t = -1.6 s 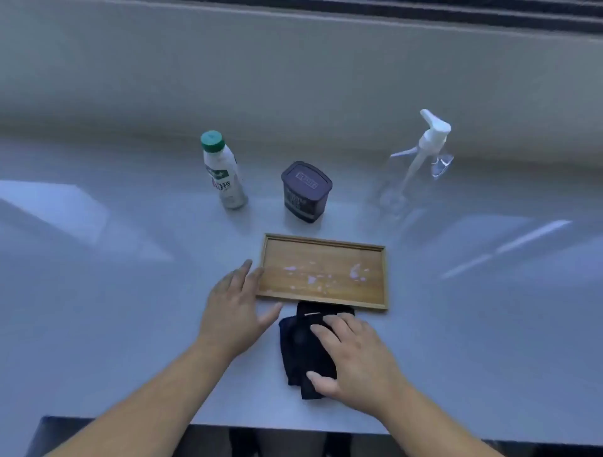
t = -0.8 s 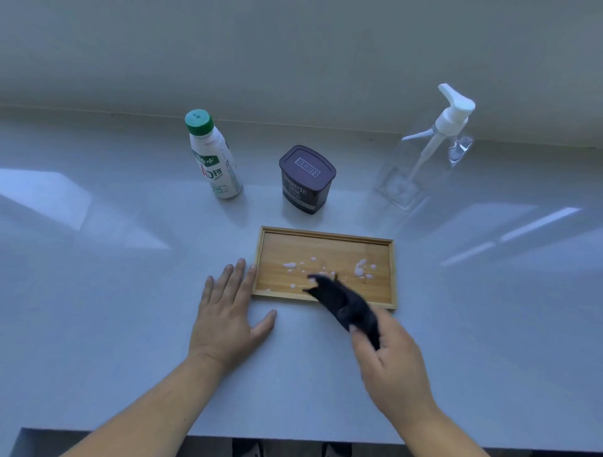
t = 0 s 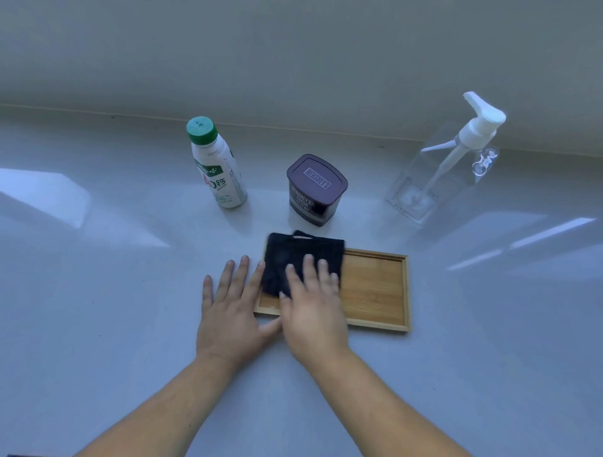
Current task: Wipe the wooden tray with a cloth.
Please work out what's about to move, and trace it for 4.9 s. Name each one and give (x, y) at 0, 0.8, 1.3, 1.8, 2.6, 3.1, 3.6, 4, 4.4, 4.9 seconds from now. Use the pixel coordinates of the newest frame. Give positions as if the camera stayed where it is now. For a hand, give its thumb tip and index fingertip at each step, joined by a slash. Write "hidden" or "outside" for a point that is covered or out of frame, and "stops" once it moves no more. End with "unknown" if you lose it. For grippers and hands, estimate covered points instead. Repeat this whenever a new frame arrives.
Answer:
black cloth: (302, 267) (310, 297) (281, 272) (298, 296) (294, 271) (290, 284) (388, 287) (303, 264) (303, 285) (346, 338)
left hand: (282, 307)/(256, 260) (284, 308)/(258, 260) (279, 306)/(253, 263) (279, 306)/(256, 260) (266, 305)/(251, 260) (265, 305)/(252, 259) (293, 311)/(251, 259) (277, 303)/(252, 261) (284, 313)/(252, 261) (331, 362)/(322, 337)
right hand: (283, 292)/(292, 261) (314, 320)/(305, 303) (276, 282)/(270, 277) (307, 306)/(295, 299) (259, 287)/(261, 266) (272, 303)/(280, 315) (386, 287)/(381, 307) (269, 277)/(270, 260) (296, 293)/(280, 287) (388, 285)/(347, 286)

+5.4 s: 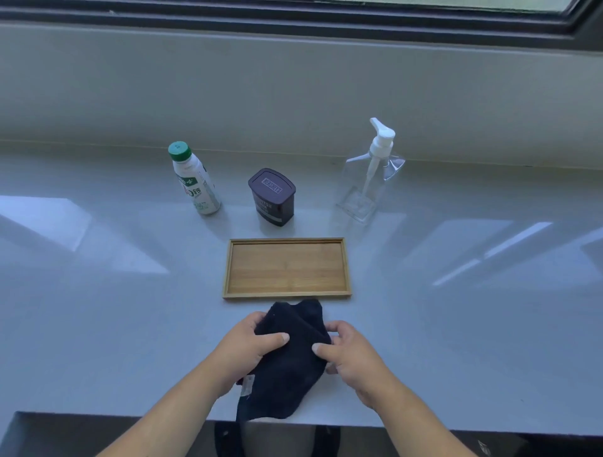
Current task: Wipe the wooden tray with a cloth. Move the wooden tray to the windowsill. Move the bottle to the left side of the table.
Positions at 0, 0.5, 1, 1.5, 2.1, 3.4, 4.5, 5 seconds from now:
black cloth: (286, 360) (289, 335) stops
wooden tray: (287, 269) (287, 269) (288, 268) (330, 265) (434, 252) (441, 177) (435, 180) (435, 180)
left hand: (286, 338)/(280, 324) (265, 318)/(230, 287) (249, 261)/(223, 248) (294, 267)/(272, 246) (422, 253)/(389, 235) (435, 168)/(415, 173) (342, 232)/(333, 241) (202, 171)/(161, 154)
right hand: (314, 348)/(317, 333) (324, 308)/(345, 280) (337, 246)/(353, 246) (397, 248)/(401, 248) (525, 231)/(505, 234) (504, 150)/(493, 163) (369, 247)/(368, 241) (225, 186)/(227, 200)

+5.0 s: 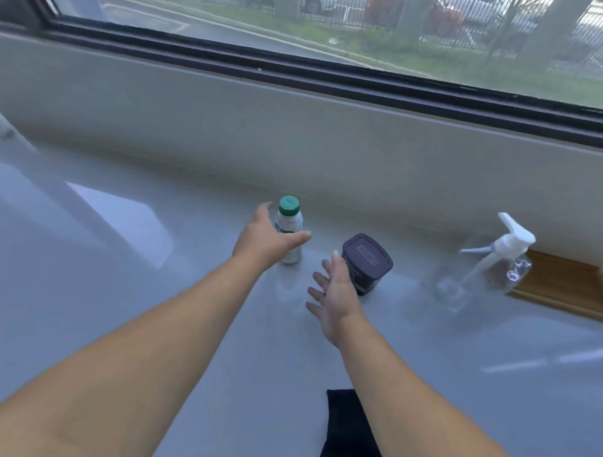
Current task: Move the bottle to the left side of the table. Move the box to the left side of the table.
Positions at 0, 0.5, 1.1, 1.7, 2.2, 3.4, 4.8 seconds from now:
white bottle with green cap: (290, 232) (285, 237) (111, 284) outside outside hidden hidden
dark purple box: (366, 264) (366, 264) (366, 264) (366, 264) (366, 264) (366, 264) (261, 254)
left hand: (308, 231)/(268, 202) (294, 236)/(279, 220) (109, 291)/(88, 273) outside unknown
right hand: (330, 253)/(320, 261) (312, 240)/(302, 248) (146, 278)/(136, 292) outside outside (85, 356)/(118, 322) (298, 255)/(281, 259)

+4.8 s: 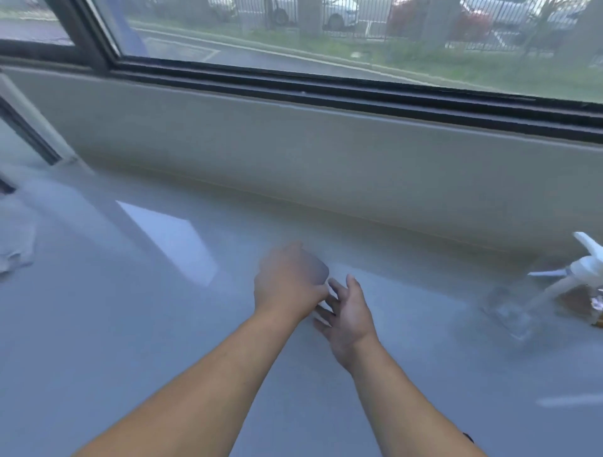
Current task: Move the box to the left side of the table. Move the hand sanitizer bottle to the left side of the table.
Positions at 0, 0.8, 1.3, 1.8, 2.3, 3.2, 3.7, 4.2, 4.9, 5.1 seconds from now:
dark purple box: (307, 275) outside outside outside outside stops
clear pump sanitizer bottle: (542, 297) (542, 297) (542, 297) (542, 297) (542, 297) (542, 297) (560, 290) (496, 257) (126, 297) outside
left hand: (323, 282)/(295, 242) outside outside outside outside (464, 332)/(431, 282) outside/(553, 243) (539, 284)/(486, 220) (134, 326)/(72, 280) outside
right hand: (346, 277)/(326, 280) outside outside outside outside (496, 353)/(508, 344) (569, 330)/(560, 315) (517, 286)/(492, 281) (159, 325)/(161, 316) (36, 389)/(48, 376)

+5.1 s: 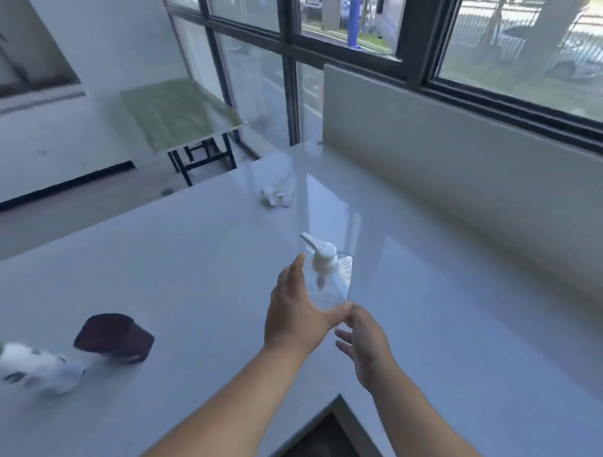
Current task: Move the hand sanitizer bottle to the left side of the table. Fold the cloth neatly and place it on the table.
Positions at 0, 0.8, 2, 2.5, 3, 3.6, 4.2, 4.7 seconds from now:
clear pump sanitizer bottle: (329, 278) (68, 387) outside hidden hidden hidden hidden hidden
left hand: (354, 305)/(301, 253) (99, 395)/(16, 375) outside (320, 377)/(306, 339) outside outside outside outside
right hand: (346, 311)/(336, 303) (106, 398)/(113, 385) (79, 415)/(83, 416) (338, 358)/(353, 332) outside outside outside outside

